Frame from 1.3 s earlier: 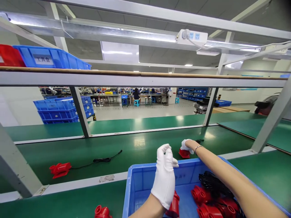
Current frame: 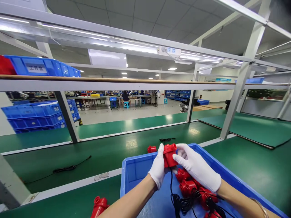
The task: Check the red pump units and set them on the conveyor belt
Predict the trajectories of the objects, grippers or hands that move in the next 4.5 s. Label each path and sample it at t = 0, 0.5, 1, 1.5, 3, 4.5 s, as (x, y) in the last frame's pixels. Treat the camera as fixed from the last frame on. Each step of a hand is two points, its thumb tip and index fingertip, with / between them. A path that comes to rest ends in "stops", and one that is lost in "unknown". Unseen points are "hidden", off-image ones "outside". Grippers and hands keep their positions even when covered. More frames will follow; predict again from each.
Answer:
red pump with black cord: (170, 156) (168, 157) (168, 158) (171, 164) hidden hidden
red pump with black cord: hidden hidden hidden hidden (186, 181) (183, 153)
left hand: (162, 143)/(175, 157) (162, 142)/(172, 149) unknown
right hand: (174, 154)/(174, 149) (170, 168)/(171, 145) (169, 174)/(173, 149) (178, 175)/(177, 154) unknown

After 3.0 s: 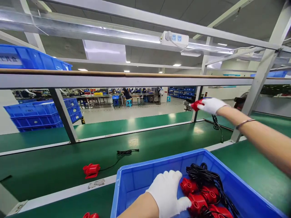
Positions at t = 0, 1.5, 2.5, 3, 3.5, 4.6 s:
red pump with black cord: (196, 203) (194, 170) (172, 181) (177, 188) (172, 185) (189, 213)
left hand: (193, 205)/(182, 176) (189, 163)/(180, 150) (157, 168)/(174, 169) (161, 172)/(180, 173) (153, 166)/(179, 171) outside/(180, 195)

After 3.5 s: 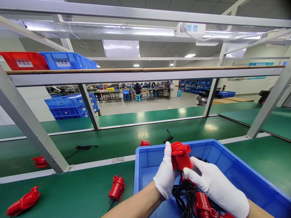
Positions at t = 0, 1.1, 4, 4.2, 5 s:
red pump with black cord: (181, 157) (210, 173) (169, 132) (130, 149) (130, 149)
left hand: (166, 141)/(187, 148) (208, 187)/(188, 155) unknown
right hand: (182, 168)/(184, 172) (203, 173)/(204, 182) (170, 134)/(172, 132) (171, 134)/(174, 133) (199, 199)/(196, 202)

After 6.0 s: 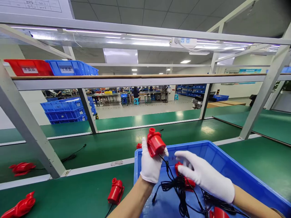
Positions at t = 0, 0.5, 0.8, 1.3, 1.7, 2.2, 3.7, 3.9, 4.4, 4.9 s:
red pump with black cord: (156, 143) (170, 152) (175, 164) (188, 163) (198, 167) (203, 108) (168, 142) stops
red pump with black cord: (190, 183) (190, 183) (190, 183) (190, 183) (190, 183) (190, 183) hidden (185, 185) (184, 155) (167, 153)
left hand: (145, 138)/(158, 138) (156, 143)/(166, 140) (161, 144)/(179, 148) (183, 166)/(175, 143) (197, 183)/(180, 154) (187, 169)/(181, 152) (180, 165)/(179, 163) (179, 165)/(178, 164) (181, 155)/(178, 149) (159, 140)/(175, 145)
right hand: (179, 170)/(175, 158) (178, 170)/(177, 165) (179, 180)/(182, 178) (192, 176)/(195, 180) (198, 185)/(198, 183) (208, 106)/(210, 115) unknown

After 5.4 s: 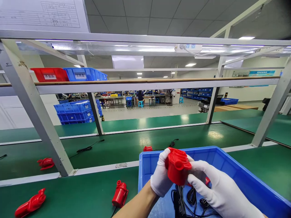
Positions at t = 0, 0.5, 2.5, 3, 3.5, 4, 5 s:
red pump with black cord: (178, 166) (193, 166) (192, 141) stops
red pump with black cord: (187, 177) (187, 177) (187, 177) (186, 175) (189, 164) (178, 164) (191, 169)
left hand: (165, 146)/(186, 158) (199, 179)/(182, 152) (185, 183)/(181, 166) (185, 172)/(180, 160) (187, 159)/(183, 151) (168, 145)/(187, 150) (202, 181)/(181, 149)
right hand: (189, 177)/(184, 170) (201, 169)/(201, 173) (191, 136)/(193, 135) (181, 176)/(184, 172) (192, 153)/(200, 165) (188, 173)/(189, 178) (198, 169)/(200, 177)

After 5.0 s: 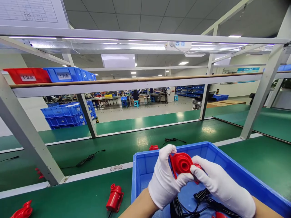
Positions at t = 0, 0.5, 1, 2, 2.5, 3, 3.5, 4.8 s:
red pump with black cord: (183, 167) (183, 164) (184, 155) (182, 154) (184, 155) (201, 107) (190, 130) (171, 146)
red pump with black cord: (196, 175) (196, 175) (196, 175) (196, 175) (196, 175) (196, 175) (196, 175) (183, 161)
left hand: (192, 178)/(172, 148) (190, 171)/(172, 143) (190, 171)/(177, 148) (187, 168)/(175, 148) (187, 168)/(174, 146) (175, 158)/(169, 145) (177, 165)/(173, 150) unknown
right hand: (188, 167)/(191, 175) (194, 175)/(185, 165) unknown

